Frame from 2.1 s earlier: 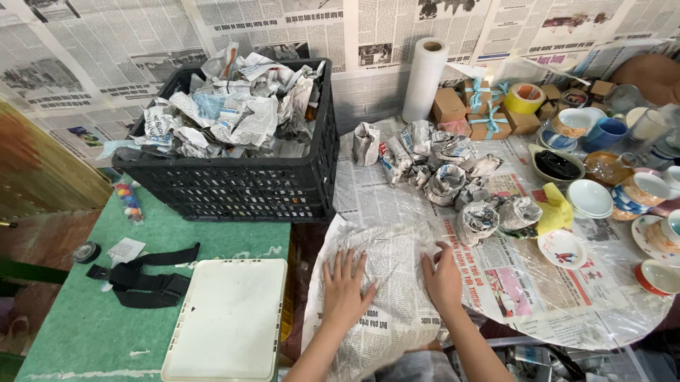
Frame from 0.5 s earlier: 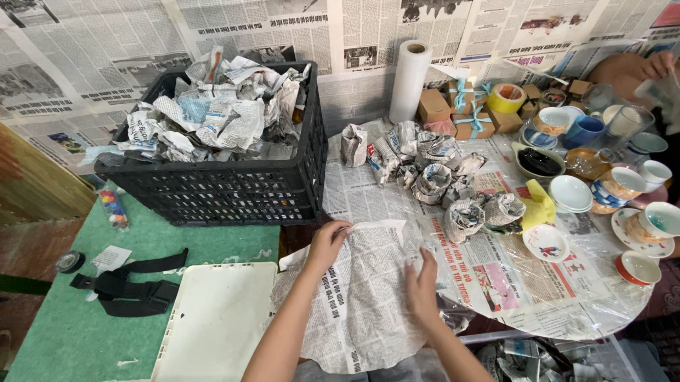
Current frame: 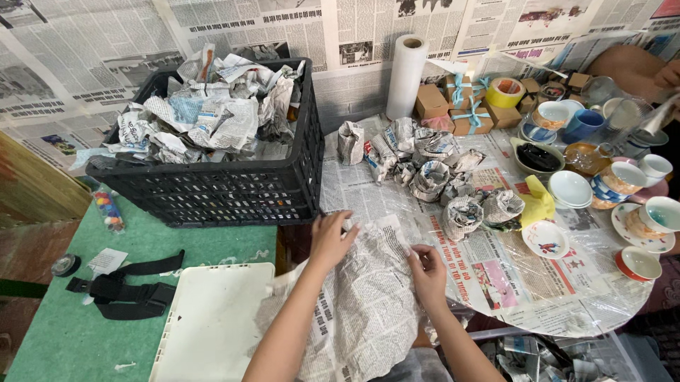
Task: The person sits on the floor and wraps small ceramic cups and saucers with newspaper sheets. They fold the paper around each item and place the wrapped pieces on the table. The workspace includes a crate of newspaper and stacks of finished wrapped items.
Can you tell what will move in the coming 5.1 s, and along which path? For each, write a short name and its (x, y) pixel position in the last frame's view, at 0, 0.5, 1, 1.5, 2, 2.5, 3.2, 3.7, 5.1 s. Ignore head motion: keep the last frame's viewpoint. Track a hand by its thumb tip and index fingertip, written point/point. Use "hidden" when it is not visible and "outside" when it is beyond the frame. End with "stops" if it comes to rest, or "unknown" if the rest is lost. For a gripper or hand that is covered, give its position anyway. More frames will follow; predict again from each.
large torn newspaper sheet: (356, 297) (356, 292) (355, 277) (357, 278) (356, 276) (351, 272) (362, 269) (359, 266) (339, 283)
small red cup with white inside: (637, 264) (637, 264) (637, 264) (637, 264) (637, 264) (637, 264) (643, 259) (601, 257) (337, 278)
left hand: (357, 227)/(349, 213) (363, 214)/(360, 210) (397, 275)/(387, 244) (396, 276)/(386, 245) (388, 274)/(379, 245) (397, 261)/(398, 250) (406, 257)/(406, 246) (406, 258)/(404, 247) (260, 279)/(265, 280)
right hand: (409, 256)/(412, 251) (410, 259)/(419, 249) (427, 250)/(441, 243) (434, 249)/(444, 249) (428, 252)/(429, 245) (433, 257)/(434, 242) (586, 256)/(639, 259) (575, 262)/(586, 267) (346, 302)/(353, 292)

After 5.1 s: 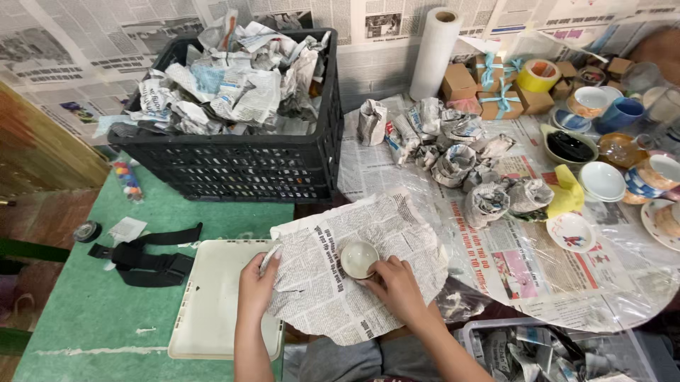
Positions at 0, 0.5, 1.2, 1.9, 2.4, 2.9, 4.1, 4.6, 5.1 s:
large torn newspaper sheet: (356, 265) (380, 256) (385, 263) (362, 267) (362, 243) (357, 240) (364, 262) (356, 262) (363, 277)
left hand: (277, 256)/(282, 258) (349, 260)/(345, 249) (368, 274)/(360, 260) (347, 275)/(346, 244) (363, 288)/(355, 249) (354, 269)/(332, 232) (361, 268)/(351, 243) (350, 256)/(348, 240) (361, 272)/(361, 252)
right hand: (363, 284)/(371, 274) (372, 293)/(374, 274) (418, 273)/(442, 253) (384, 295)/(369, 267) (369, 268)/(377, 250) (369, 291)/(368, 269) (375, 266)/(369, 253) (367, 290)/(362, 270) (377, 270)/(374, 242)

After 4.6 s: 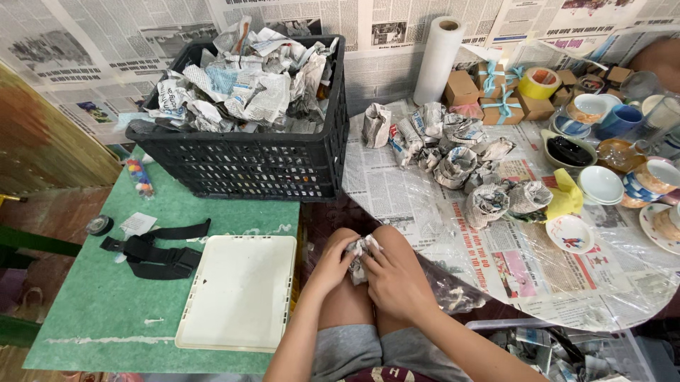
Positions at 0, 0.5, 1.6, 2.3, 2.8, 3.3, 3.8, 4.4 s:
large torn newspaper sheet: (360, 258) (367, 272) (375, 251) (384, 242) (389, 239) (383, 220) (384, 217) (401, 218)
left hand: (355, 253)/(353, 238) (366, 267)/(365, 248) (371, 253)/(364, 234) (388, 245)/(377, 225) (394, 242)/(381, 224) (382, 223)/(373, 208) (382, 217)/(379, 201) (407, 226)/(400, 202)
right hand: (371, 284)/(366, 265) (381, 265)/(378, 239) (385, 255)/(379, 228) (384, 236)/(385, 223) (387, 220)/(383, 218) (398, 209)/(391, 195) (395, 217)/(392, 195) (411, 210)/(402, 199)

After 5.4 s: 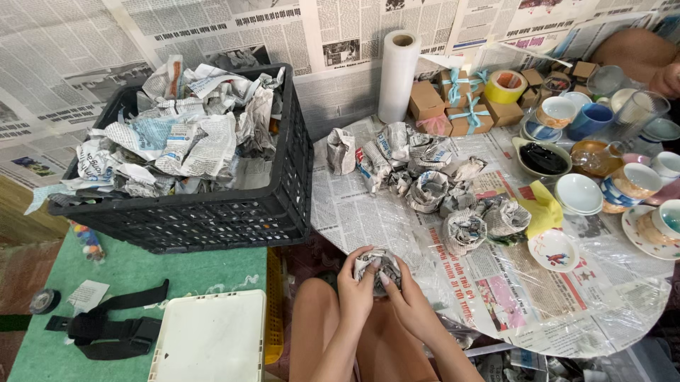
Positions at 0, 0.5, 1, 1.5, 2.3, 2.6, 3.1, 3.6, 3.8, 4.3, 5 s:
large torn newspaper sheet: (377, 271) (378, 270) (393, 269) (399, 269) (362, 263) (360, 267) (405, 267) (464, 189) stops
small white saucer with red and blue picture: (552, 250) (552, 250) (552, 250) (552, 250) (552, 250) (552, 250) (552, 250) (552, 250) (552, 250) (552, 250) (495, 252)
left hand: (377, 262)/(372, 250) (376, 258)/(373, 247) (376, 254)/(385, 248) (377, 254)/(389, 242) (340, 253)/(363, 247) (338, 265)/(357, 250) (375, 257)/(389, 247) (404, 263)/(415, 256) (410, 263)/(422, 257) (432, 266)/(443, 264) (400, 253)/(415, 249)
right hand: (386, 278)/(390, 257) (377, 284)/(392, 254) (395, 276)/(401, 256) (381, 296)/(410, 241) (356, 301)/(375, 238) (352, 296)/(364, 241) (400, 289)/(416, 244) (458, 206)/(480, 186) (460, 194)/(488, 170) (547, 261)/(576, 272) (494, 277)/(513, 275)

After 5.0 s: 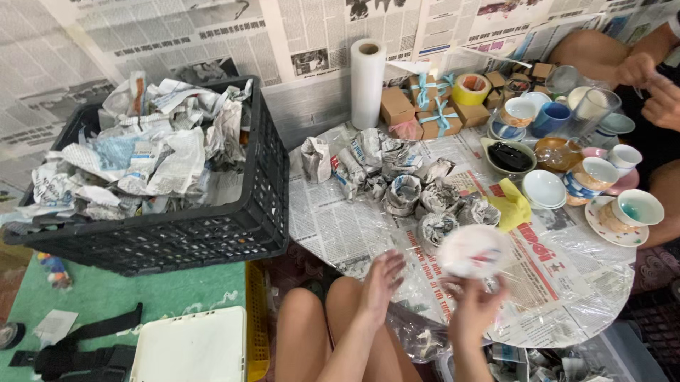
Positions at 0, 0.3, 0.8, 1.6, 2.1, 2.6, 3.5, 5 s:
small white saucer with red and blue picture: (473, 253) (375, 240) (365, 241) (357, 235) stops
left hand: (380, 259)/(396, 254) (348, 250)/(364, 246) (309, 257)/(310, 243) (201, 181)/(192, 185) (176, 194)/(159, 189) (173, 192)/(159, 188) stops
right hand: (473, 277)/(491, 274) (389, 262)/(398, 246) (381, 251)/(385, 241) (226, 181)/(213, 171) (257, 199)/(253, 187) (250, 208)/(250, 204) (239, 157)/(231, 147) (212, 169)/(211, 159)

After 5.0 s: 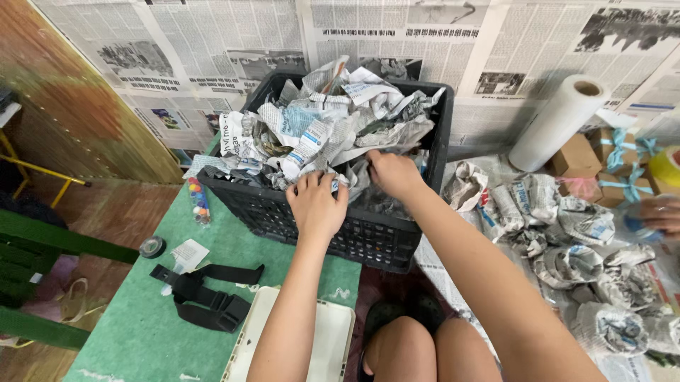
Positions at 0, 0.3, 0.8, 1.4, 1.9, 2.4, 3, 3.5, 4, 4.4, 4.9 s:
small newspaper sheet with photo and blue headline: (374, 191) (385, 183) (385, 142) (363, 196) (423, 283) (461, 357) (455, 323) (457, 334) (449, 373) outside outside
left hand: (341, 185)/(331, 177) (342, 189)/(335, 189) (361, 184)/(349, 160) (335, 207)/(341, 195) (374, 265)/(383, 256) (377, 292)/(381, 287) (379, 304)/(383, 306) (383, 324)/(386, 322) (388, 332)/(387, 327) (385, 332)/(369, 311) outside/(467, 350)
right hand: (372, 173)/(374, 163) (391, 155)/(390, 146) (430, 150)/(438, 144) (431, 219)/(415, 197) (470, 285)/(456, 279) (540, 377)/(524, 343) (538, 348)/(531, 322) (535, 342)/(528, 332) (527, 361)/(523, 367) (532, 371)/(538, 376) (517, 364)/(513, 361)

